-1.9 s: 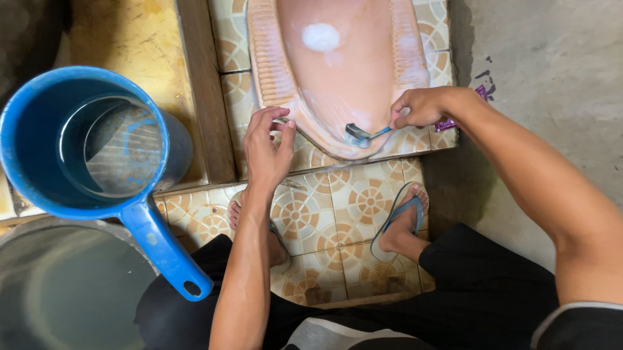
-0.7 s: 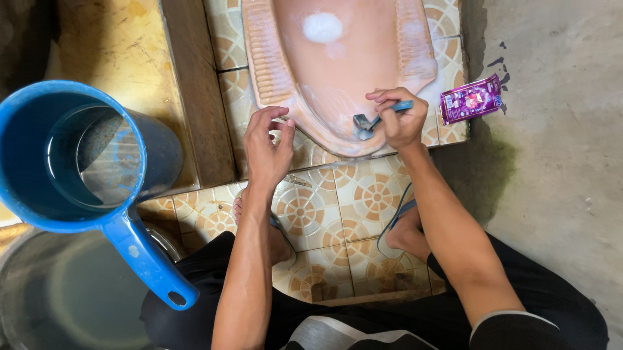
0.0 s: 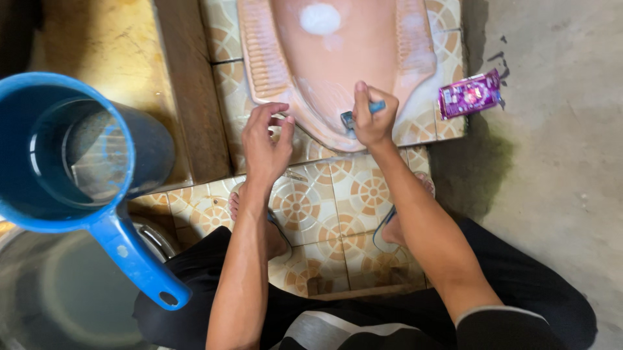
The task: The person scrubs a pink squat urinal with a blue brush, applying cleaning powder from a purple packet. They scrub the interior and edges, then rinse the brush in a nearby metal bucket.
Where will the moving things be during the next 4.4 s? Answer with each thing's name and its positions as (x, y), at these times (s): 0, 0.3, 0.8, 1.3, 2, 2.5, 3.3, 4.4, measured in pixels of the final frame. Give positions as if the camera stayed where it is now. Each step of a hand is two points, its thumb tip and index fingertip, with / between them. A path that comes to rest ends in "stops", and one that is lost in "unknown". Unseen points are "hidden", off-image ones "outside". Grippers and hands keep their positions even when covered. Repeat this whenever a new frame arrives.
blue scrub brush: (362, 115) (386, 115) (383, 111) (377, 109) (381, 102) (389, 107) (393, 119) (383, 109)
right hand: (363, 93)/(360, 119) (392, 83)/(388, 113) (396, 69)/(395, 100) (385, 64)/(386, 95) (373, 67)/(380, 95) (375, 76)/(382, 103) (392, 93)/(393, 119) (365, 78)/(378, 104)

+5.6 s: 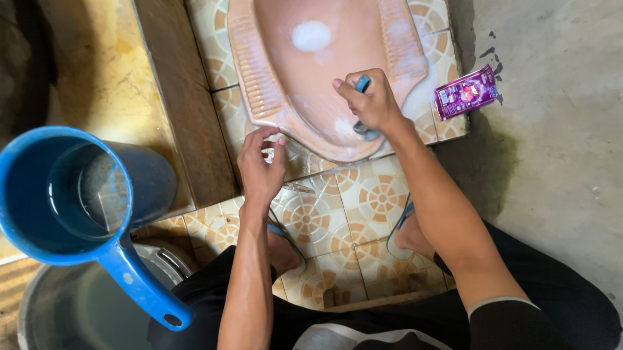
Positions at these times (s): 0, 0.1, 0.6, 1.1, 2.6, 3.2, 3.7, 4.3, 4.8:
blue scrub brush: (364, 108) (356, 108) (381, 107) (386, 111) (358, 115) (363, 112) (348, 109) (365, 102) (372, 102)
right hand: (336, 85)/(354, 107) (340, 80)/(356, 102) (378, 59)/(387, 84) (394, 71)/(398, 96) (346, 92)/(358, 113) (356, 82)/(369, 103) (319, 100)/(343, 112) (337, 87)/(357, 106) (352, 78)/(369, 98)

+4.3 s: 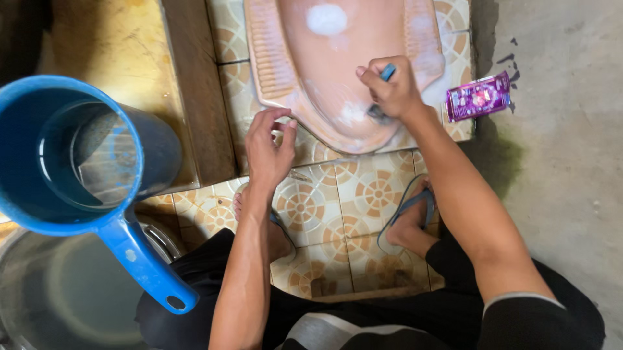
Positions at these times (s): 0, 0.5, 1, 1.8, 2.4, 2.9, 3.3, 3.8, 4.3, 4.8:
blue scrub brush: (385, 94) (392, 95) (386, 113) (387, 123) (381, 118) (397, 118) (387, 116) (385, 96) (389, 89) (384, 93)
right hand: (358, 75)/(375, 97) (374, 68)/(389, 91) (406, 87)/(408, 110) (394, 108)/(397, 129) (392, 100)/(395, 122) (408, 86)/(407, 110) (413, 90)/(410, 113) (365, 77)/(382, 95) (372, 63)/(389, 82) (368, 68)/(383, 88)

